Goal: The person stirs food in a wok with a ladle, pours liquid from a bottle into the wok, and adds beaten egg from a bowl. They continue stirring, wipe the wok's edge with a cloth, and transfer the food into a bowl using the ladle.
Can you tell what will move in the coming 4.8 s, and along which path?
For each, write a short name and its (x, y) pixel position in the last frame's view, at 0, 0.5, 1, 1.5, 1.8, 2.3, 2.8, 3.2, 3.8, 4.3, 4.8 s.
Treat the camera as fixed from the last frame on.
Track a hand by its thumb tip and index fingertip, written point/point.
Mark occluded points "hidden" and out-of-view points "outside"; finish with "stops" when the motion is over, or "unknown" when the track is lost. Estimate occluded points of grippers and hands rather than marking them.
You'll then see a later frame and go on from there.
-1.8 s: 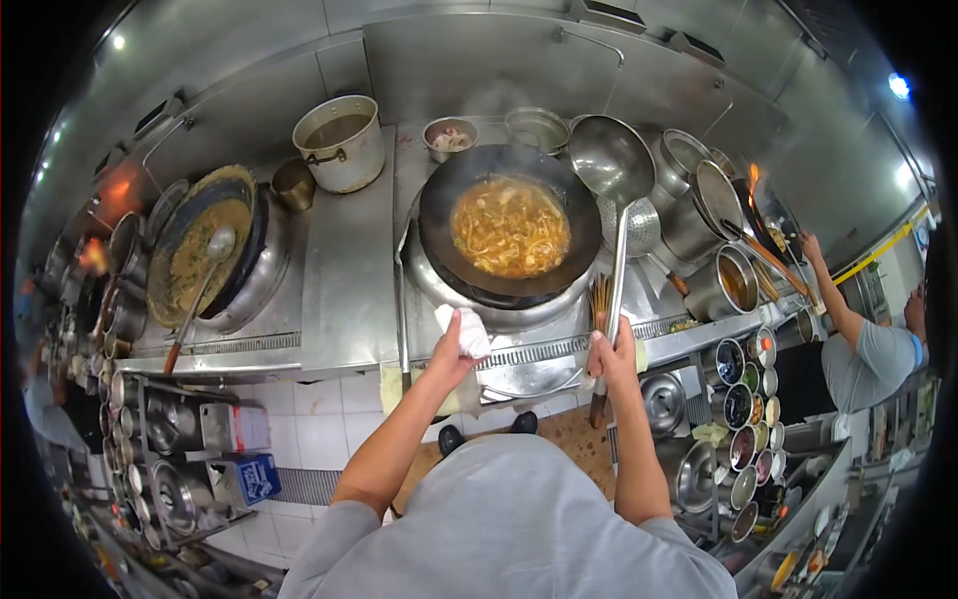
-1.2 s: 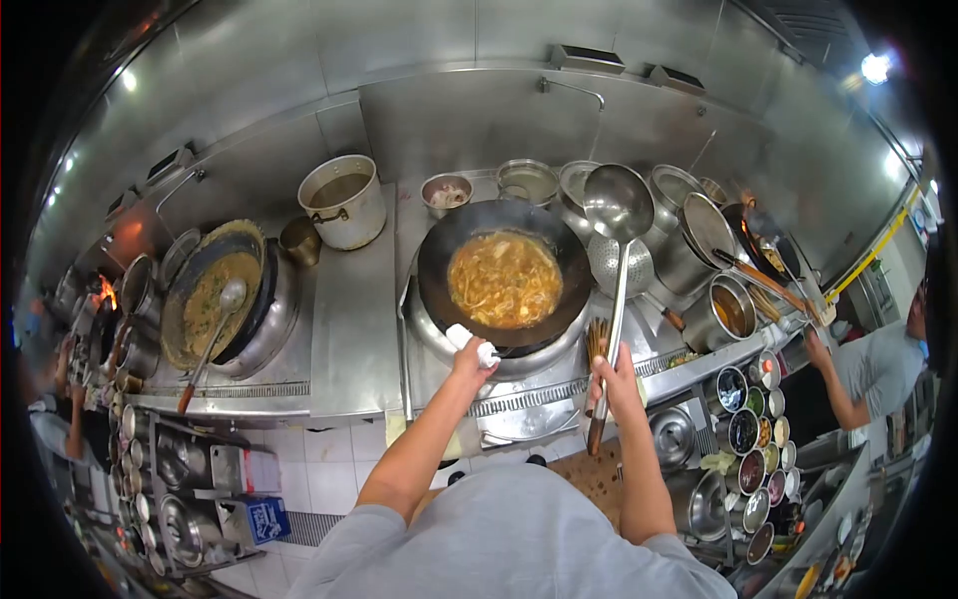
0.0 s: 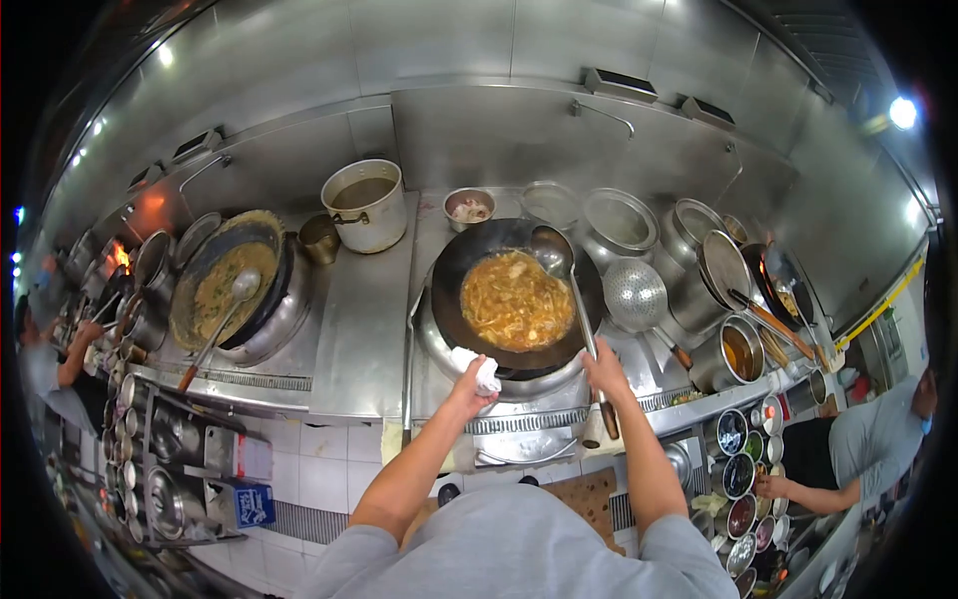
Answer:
steel ladle with wooden grip: (576, 299) (555, 273) (550, 285) (542, 318) (543, 331) (586, 311) (579, 343) (560, 352) (575, 301) (561, 336) (556, 321)
right hand: (581, 351)/(587, 343) (567, 308)/(574, 285) (562, 317)/(566, 292) (556, 346)/(556, 328) (557, 369)/(557, 348) (587, 347)/(600, 319) (580, 377)/(581, 361) (563, 397)/(571, 374) (580, 330)/(589, 300) (572, 364)/(571, 347) (570, 361)/(575, 330)

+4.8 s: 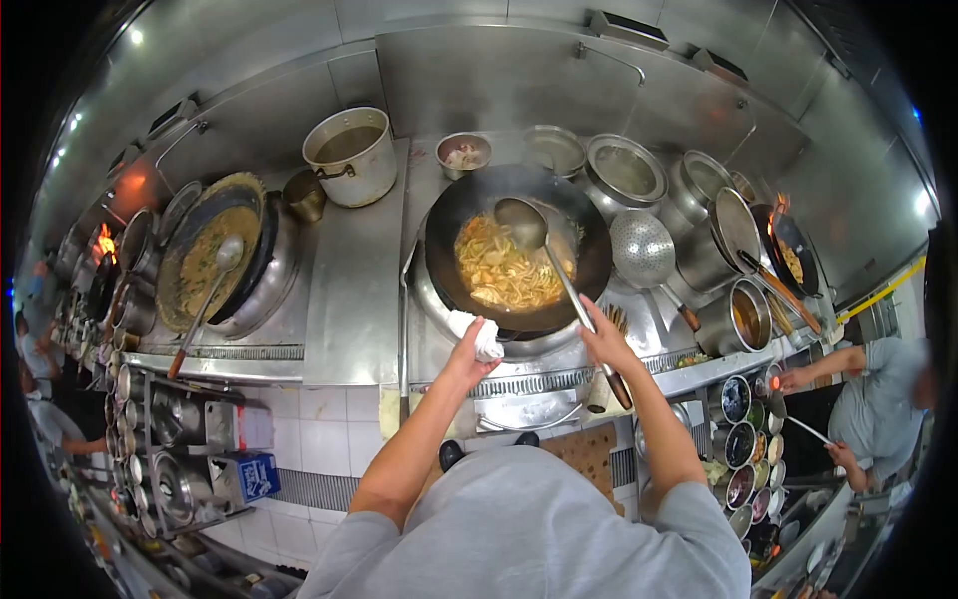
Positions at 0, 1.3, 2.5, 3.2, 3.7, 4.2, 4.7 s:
steel ladle with wooden grip: (563, 280) (588, 263) (597, 280) (543, 295) (571, 277) (568, 260) (602, 307)
right hand: (578, 324)/(584, 290) (598, 299)/(604, 267) (611, 316)/(614, 284) (547, 332)/(557, 304) (568, 308)/(578, 285) (567, 290)/(579, 262) (598, 363)/(611, 337)

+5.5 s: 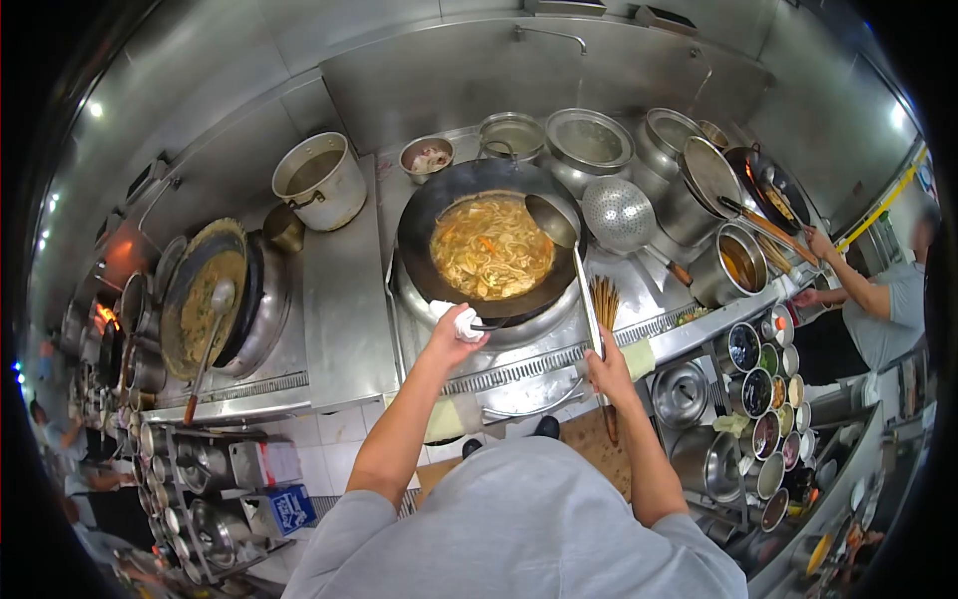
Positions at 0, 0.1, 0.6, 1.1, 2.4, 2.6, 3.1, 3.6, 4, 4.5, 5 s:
black wok: (491, 240) (491, 239) (493, 236) (487, 245) (496, 236) (496, 235) (492, 234) (485, 240) (484, 267) (485, 271) (491, 269)
steel ladle with wooden grip: (584, 288) (585, 287) (596, 287) (571, 272) (579, 277) (579, 274) (562, 252) (549, 248) (553, 262) (569, 288) (537, 345)
white cloth: (460, 319) (460, 318) (458, 316) (460, 341) (463, 321) (463, 322) (469, 322) (468, 338) (453, 372) (463, 376) (463, 382)
left hand: (468, 303)/(470, 306) (469, 302)/(469, 304) (470, 301)/(469, 301) (473, 332)/(470, 329) (475, 310)/(474, 308) (475, 310)/(474, 309) (480, 310)/(478, 310) (478, 329)/(478, 326) (466, 362)/(466, 360) (475, 369)/(474, 366) (475, 372)/(473, 369)
right hand: (588, 350)/(596, 324) (589, 349)/(597, 324) (596, 350)/(605, 325) (575, 332)/(584, 306) (583, 330)/(593, 304) (583, 329)/(593, 303) (567, 288)/(575, 263) (564, 293)/(568, 264) (568, 296)/(570, 266) (576, 334)/(584, 300) (556, 358)/(542, 356)

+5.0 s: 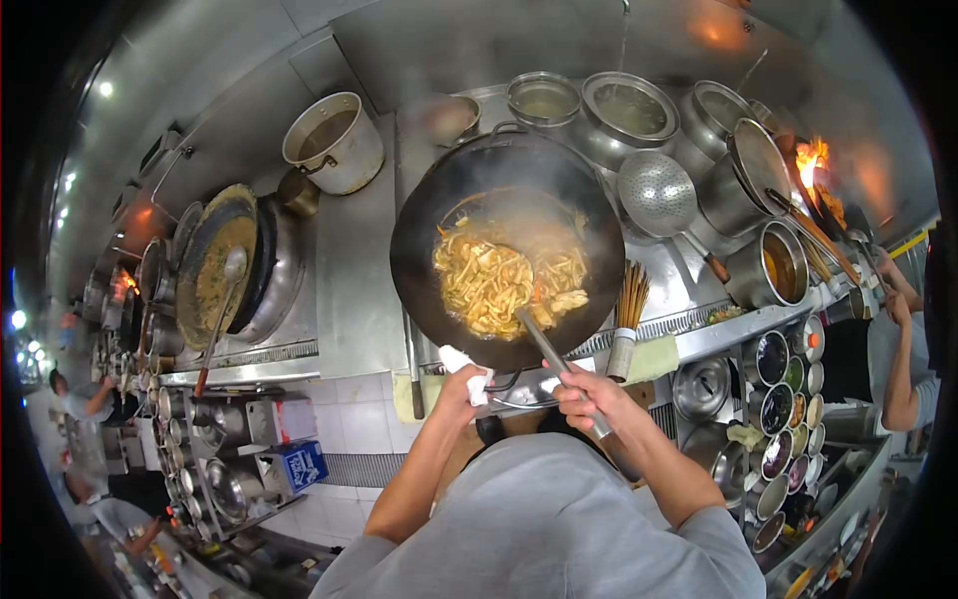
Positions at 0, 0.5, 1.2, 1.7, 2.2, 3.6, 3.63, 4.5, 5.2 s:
black wok: (507, 252) (509, 254) (646, 410) outside outside outside outside outside outside
steel ladle with wooden grip: (546, 350) (543, 355) (616, 551) outside outside outside outside outside outside
white cloth: (467, 374) (463, 376) (514, 485) outside outside outside outside outside outside
left hand: (480, 365)/(480, 360) (479, 368)/(484, 362) (531, 488)/(531, 488) outside outside outside outside outside outside
right hand: (566, 369)/(551, 364) (555, 376)/(545, 368) (608, 574)/(607, 548) outside outside outside outside outside outside

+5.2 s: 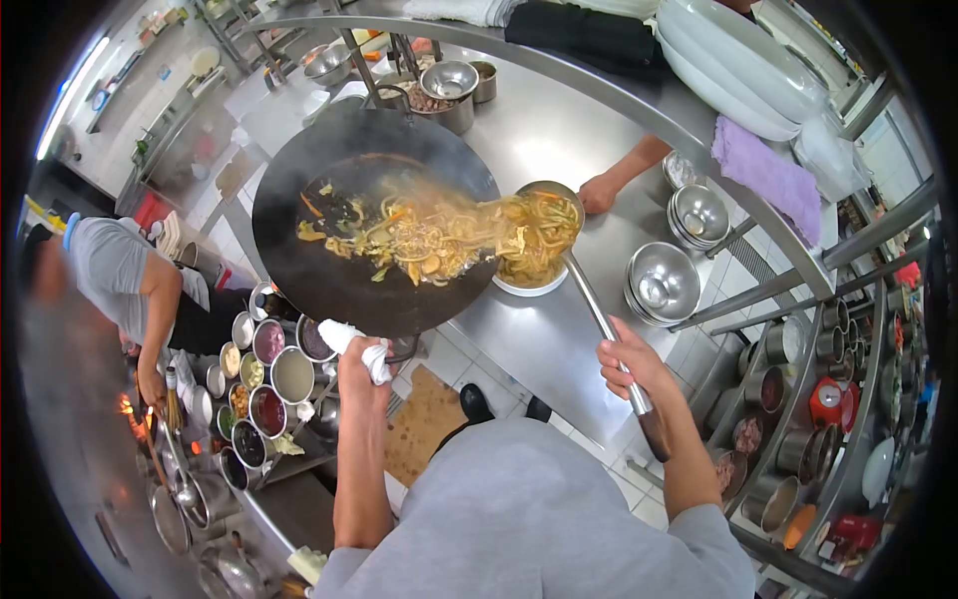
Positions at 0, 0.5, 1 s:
steel ladle with wooden grip: (590, 297) (563, 267) (530, 253)
right hand: (603, 341)/(591, 319) (578, 327)/(585, 290) (589, 303)/(562, 263)

